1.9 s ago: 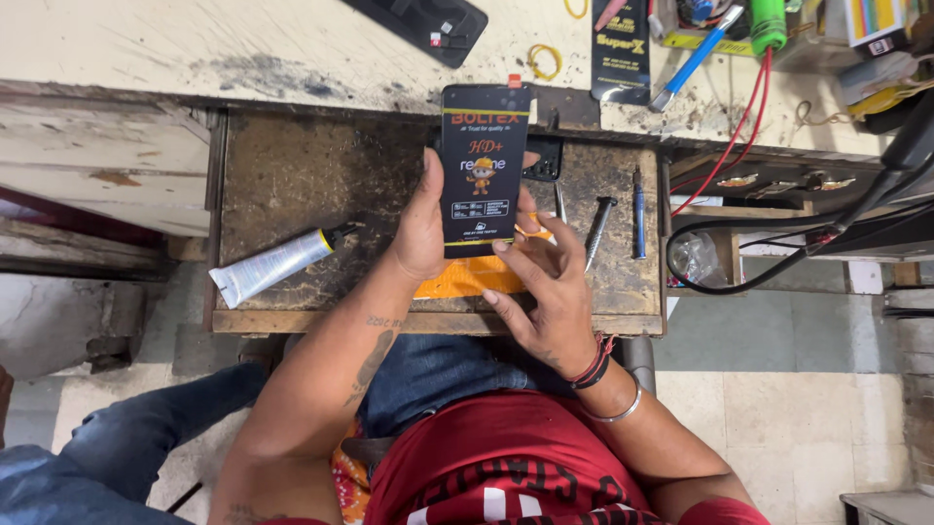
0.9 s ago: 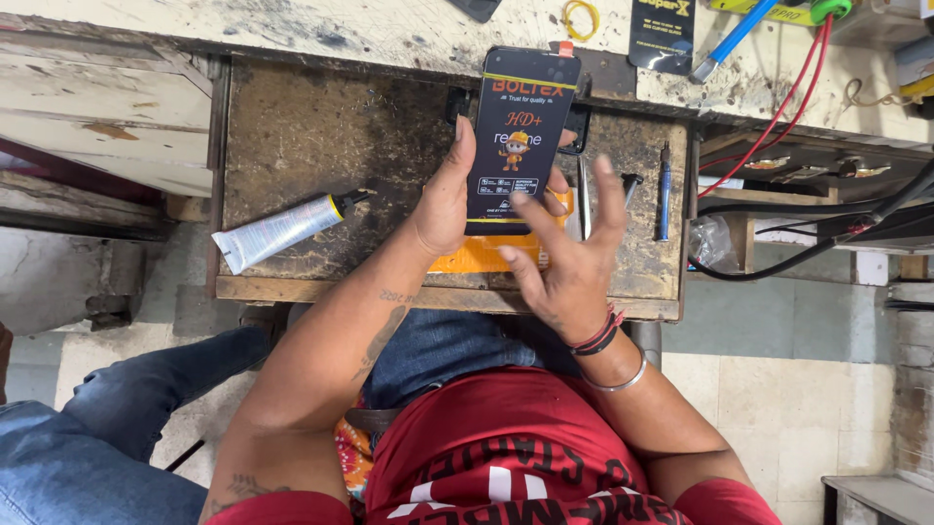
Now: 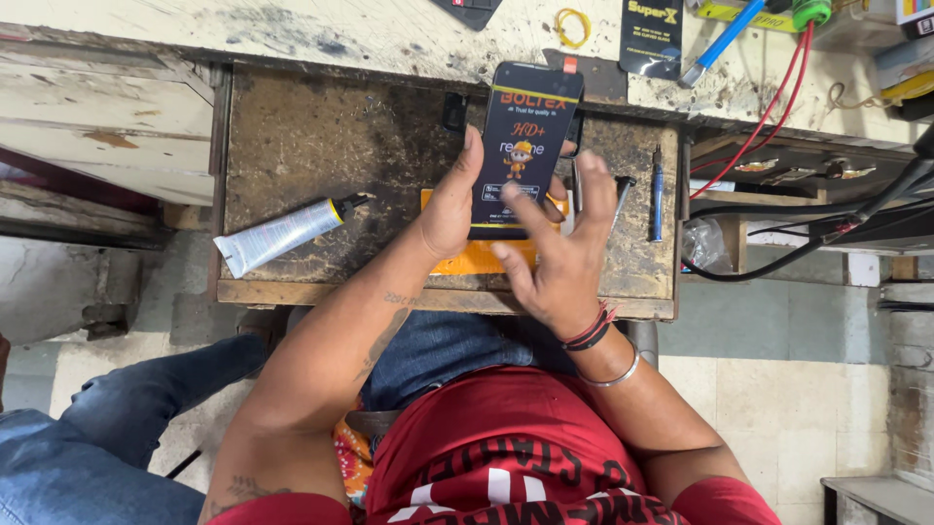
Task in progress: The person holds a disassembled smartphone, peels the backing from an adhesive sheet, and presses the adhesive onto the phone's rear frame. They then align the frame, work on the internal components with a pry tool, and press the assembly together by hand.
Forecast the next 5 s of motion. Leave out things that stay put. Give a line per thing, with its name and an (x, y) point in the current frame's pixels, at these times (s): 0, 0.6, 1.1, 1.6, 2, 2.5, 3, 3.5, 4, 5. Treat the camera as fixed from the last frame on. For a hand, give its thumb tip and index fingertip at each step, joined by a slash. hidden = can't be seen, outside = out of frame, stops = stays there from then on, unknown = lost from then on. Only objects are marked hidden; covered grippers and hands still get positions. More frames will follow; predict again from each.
left hand: (462, 129)/(552, 135) (465, 129)/(559, 136) (463, 129)/(554, 137) (461, 129)/(560, 140) (458, 125)/(564, 146) (444, 124)/(553, 136) (437, 122)/(547, 134) stops
right hand: (494, 243)/(512, 195) (503, 233)/(521, 183) (504, 239)/(512, 196) (504, 238)/(514, 194) (503, 240)/(513, 195) (535, 243)/(545, 205) (531, 236)/(559, 193) (531, 235)/(556, 191) (529, 237)/(554, 193) (529, 235)/(552, 197)

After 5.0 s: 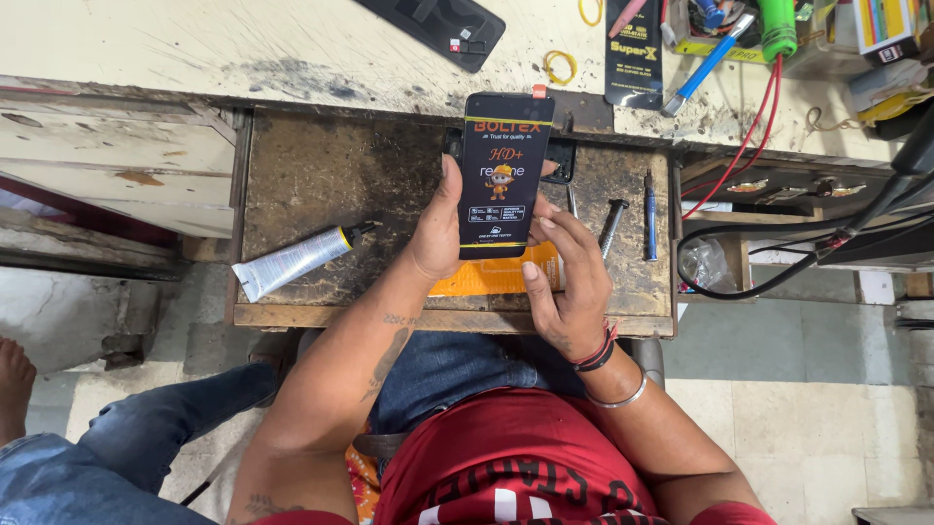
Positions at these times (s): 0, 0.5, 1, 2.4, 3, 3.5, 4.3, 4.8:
right hand: (528, 259)/(547, 222) (528, 259)/(541, 226) (512, 272)/(508, 244) (504, 268)/(510, 231) (494, 269)/(515, 214) (510, 272)/(524, 240) (495, 260)/(509, 213) (496, 265)/(510, 221)

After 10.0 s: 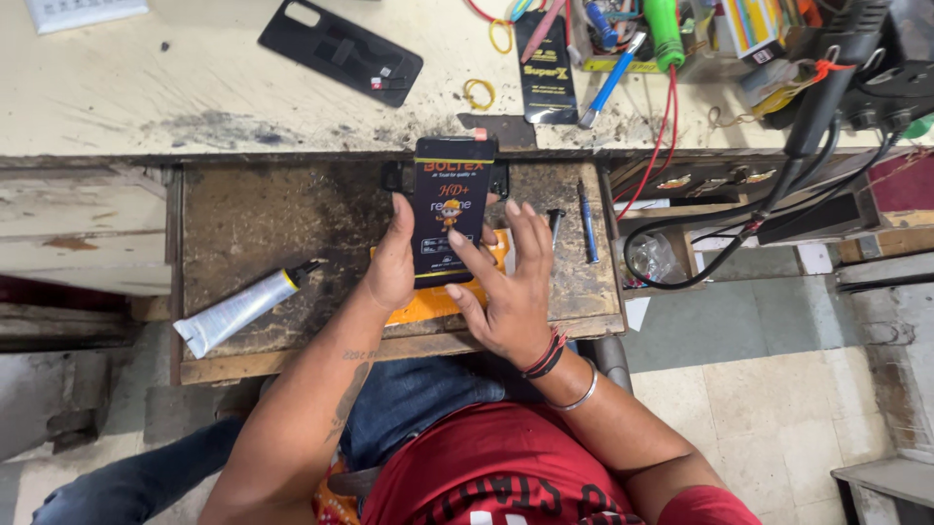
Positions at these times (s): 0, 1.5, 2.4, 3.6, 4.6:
disassembled smartphone with yellow rubber bands: (451, 211) (454, 208) (449, 206) (436, 236) (460, 261)
left hand: (388, 194)/(482, 194) (390, 194)/(485, 192) (406, 194)/(485, 188) (462, 252)/(451, 164) (459, 262)/(499, 227)
right hand: (449, 283)/(454, 239) (449, 283)/(459, 233) (475, 274)/(490, 238) (457, 284)/(463, 265) (468, 286)/(458, 226)

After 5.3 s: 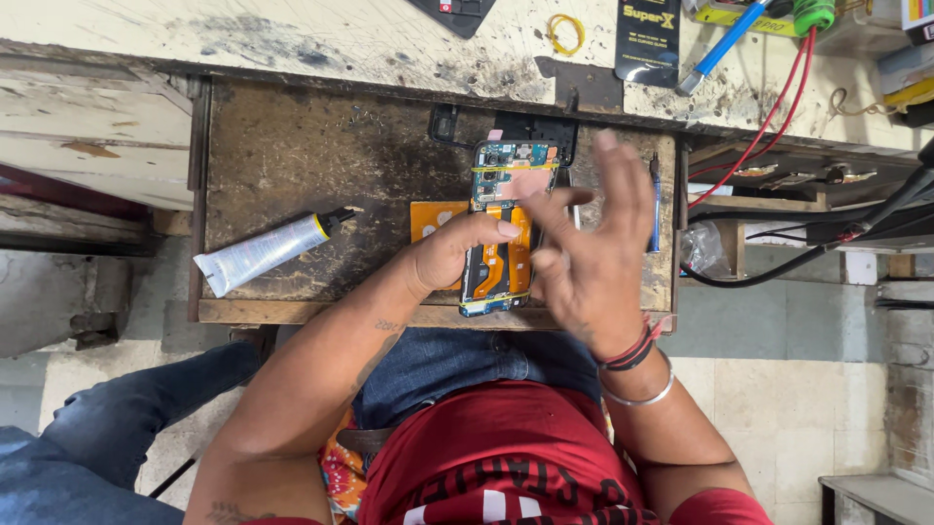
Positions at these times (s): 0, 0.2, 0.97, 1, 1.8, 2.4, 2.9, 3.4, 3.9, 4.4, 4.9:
disassembled smartphone with yellow rubber bands: (508, 226) (507, 226) (508, 225) (508, 225) (491, 203) (508, 182) (508, 181) (496, 170) stops
left hand: (507, 230)/(558, 207) (509, 224)/(557, 201) (513, 223)/(558, 192) (511, 225)/(560, 193) (495, 204)/(548, 141) (536, 222)/(555, 187) (539, 224)/(557, 189) (523, 202)/(545, 156) stops
right hand: (534, 252)/(524, 185) (529, 254)/(522, 185) (527, 255)/(518, 189) (530, 252)/(521, 185) (539, 270)/(527, 255) (550, 276)/(546, 252) (548, 274)/(546, 249) (551, 277)/(579, 228) (523, 281)/(521, 273) (525, 277)/(521, 270) (544, 260)/(554, 253)

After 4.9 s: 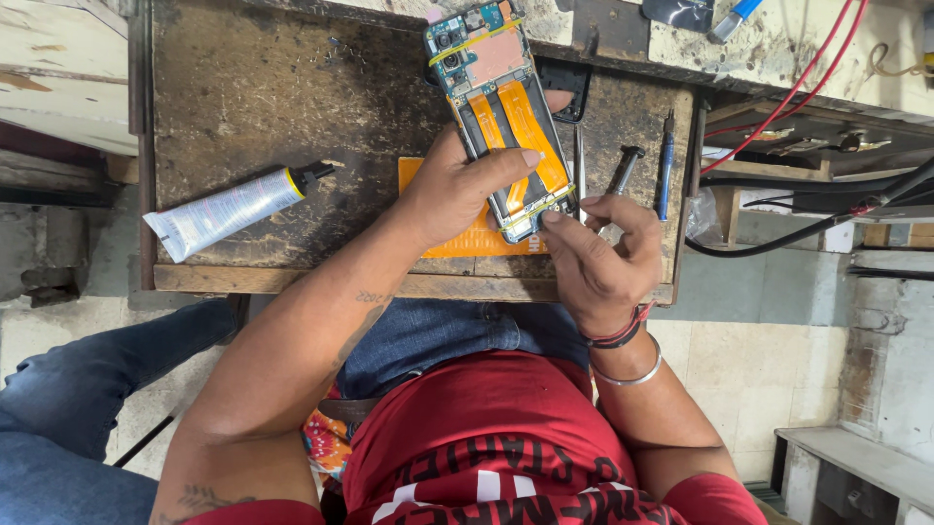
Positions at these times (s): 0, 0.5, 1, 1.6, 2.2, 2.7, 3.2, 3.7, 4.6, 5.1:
disassembled smartphone with yellow rubber bands: (501, 122) (501, 125) (501, 127) (505, 130) (504, 131) (507, 133) (509, 136) (510, 135) (512, 137) (505, 127)
left hand: (531, 161)/(554, 100) (527, 162)/(551, 104) (528, 165)/(558, 112) (528, 165)/(557, 113) (524, 166)/(555, 114) (528, 169)/(559, 118) (530, 171)/(561, 124) (530, 172)/(562, 125) (526, 176)/(566, 127) (529, 166)/(555, 110)
right hand: (542, 224)/(554, 217) (545, 226)/(557, 222) (557, 216)/(573, 213) (558, 220)/(577, 209) (558, 219)/(574, 206) (546, 229)/(580, 205) (548, 241)/(574, 215) (552, 239)/(577, 218) (554, 247)/(582, 222) (516, 258)/(551, 227)

